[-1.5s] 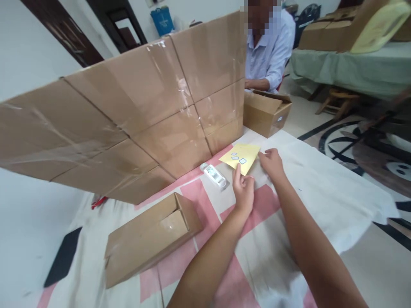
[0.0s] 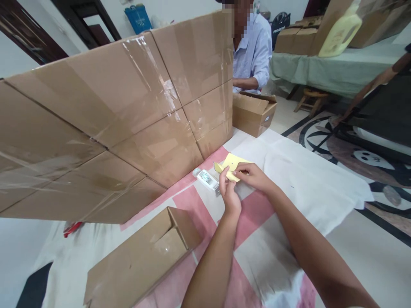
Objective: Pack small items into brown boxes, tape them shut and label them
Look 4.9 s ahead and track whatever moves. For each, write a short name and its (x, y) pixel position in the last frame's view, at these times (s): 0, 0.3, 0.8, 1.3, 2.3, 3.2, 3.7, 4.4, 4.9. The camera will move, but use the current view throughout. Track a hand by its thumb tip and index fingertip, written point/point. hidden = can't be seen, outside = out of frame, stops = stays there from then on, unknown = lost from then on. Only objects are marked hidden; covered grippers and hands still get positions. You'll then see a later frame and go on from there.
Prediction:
yellow label sheet: (232, 165) (235, 164) (239, 163) (245, 165) stops
small blue-edged label: hidden hidden (244, 159) (200, 205) (191, 236) (192, 240) (191, 239) (193, 244) (195, 247)
long brown cardboard box: (141, 258) (141, 258) (141, 258) (152, 252) (152, 263) (153, 263) (154, 262) (153, 266) (153, 267)
left hand: (234, 181)/(229, 167) (236, 180)/(231, 166) (245, 183)/(242, 170) (116, 278)/(113, 260) (112, 265)/(109, 249) (115, 264)/(109, 248) (115, 264)/(111, 248) stops
right hand: (233, 172)/(238, 180) (241, 162)/(245, 170) (245, 159)/(242, 163) (202, 214)/(199, 213) (190, 237)/(196, 238) (187, 241)/(192, 242) (192, 247)/(207, 236) (191, 252)/(206, 246) (190, 245)/(204, 249)

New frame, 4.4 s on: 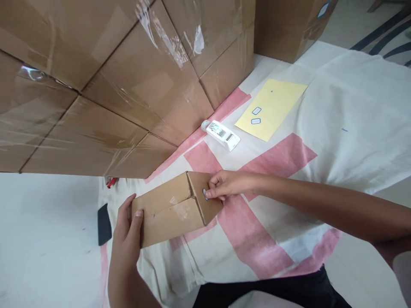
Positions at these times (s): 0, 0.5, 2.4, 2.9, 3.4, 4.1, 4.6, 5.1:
small blue-edged label: (205, 194) (206, 197) (212, 201) (325, 20) stops
long brown cardboard box: (176, 208) (176, 209) hidden hidden (184, 211) outside (328, 9) (302, 11)
white tube: (222, 133) (222, 133) (222, 133) (222, 133) (222, 133) (222, 133) (222, 133) (207, 126)
right hand: (203, 201)/(219, 196) (201, 195)/(217, 199) (212, 203)/(234, 183) (219, 208)/(236, 188) (239, 225)/(209, 193) unknown

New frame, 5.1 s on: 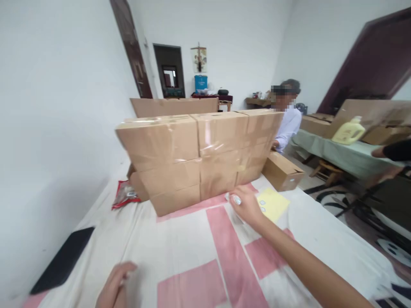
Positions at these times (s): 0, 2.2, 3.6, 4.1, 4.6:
long brown cardboard box: hidden (220, 250) (217, 258) (219, 250) (216, 250)
red snack packet: (125, 194) hidden (230, 231) (217, 243) (224, 262)
white tube: (234, 198) (246, 212) stops
right hand: (233, 196)/(230, 198) (255, 291)/(247, 267) outside/(245, 305) outside/(243, 299) (248, 298)/(252, 278)

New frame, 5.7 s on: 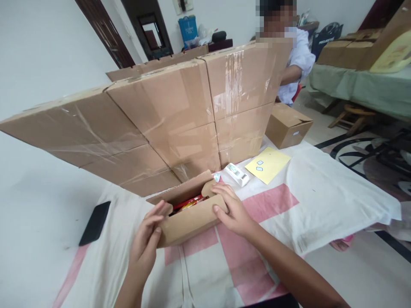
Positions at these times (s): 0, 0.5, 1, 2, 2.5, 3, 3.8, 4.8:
left hand: (162, 227)/(165, 219) (181, 219)/(184, 205) (202, 220)/(196, 199) (201, 218)/(196, 201) (201, 218)/(195, 201) (201, 219)/(195, 200) (201, 217)/(194, 203) (200, 221)/(196, 209)
right hand: (215, 208)/(211, 189) (216, 205)/(215, 179) (242, 170)/(247, 174) (234, 169)/(240, 173) (237, 171)/(242, 176) (240, 173)/(246, 173) (243, 177)/(250, 182) (241, 179)/(252, 183)

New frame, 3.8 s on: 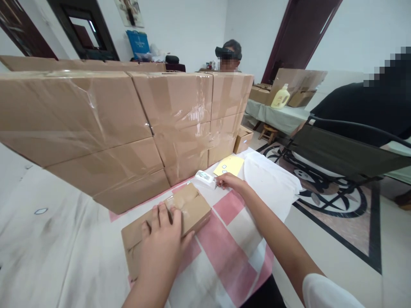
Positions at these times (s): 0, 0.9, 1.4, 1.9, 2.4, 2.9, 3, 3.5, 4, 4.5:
long brown cardboard box: (167, 227) (165, 220) (165, 222) (165, 223) (165, 225) (166, 223) (166, 224) (166, 223) (166, 222) (179, 216)
right hand: (214, 180)/(220, 183) (212, 182)/(222, 183) (216, 180)/(222, 182) (220, 185)/(224, 185) (217, 180)/(223, 182) (216, 180)/(224, 181) (216, 181)/(223, 181) (218, 183)/(224, 180) (217, 183)/(224, 181) (223, 181)/(227, 183)

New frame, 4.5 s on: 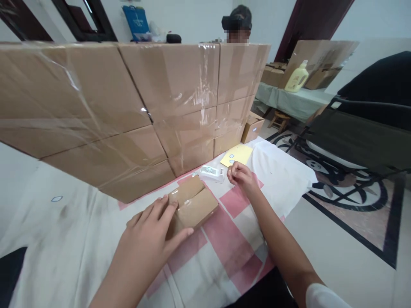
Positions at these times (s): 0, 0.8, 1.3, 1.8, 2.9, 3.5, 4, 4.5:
long brown cardboard box: (183, 210) (164, 223) (164, 223) (166, 221) (162, 222) (173, 223) (169, 223) (165, 224)
strip of clear tape: hidden (196, 275) (180, 244) (128, 282) (176, 216) (199, 212) (194, 219) (193, 216)
left hand: (185, 225)/(175, 208) (194, 277)/(201, 266) (158, 272)/(162, 289) outside (180, 226)/(169, 222) (187, 247)/(191, 219) unknown
right hand: (230, 173)/(235, 175) outside/(212, 302) (196, 255)/(180, 246) (173, 219)/(163, 206) (183, 216)/(181, 222) (201, 211)/(207, 211) (194, 223)/(203, 212) (191, 220)/(203, 212)

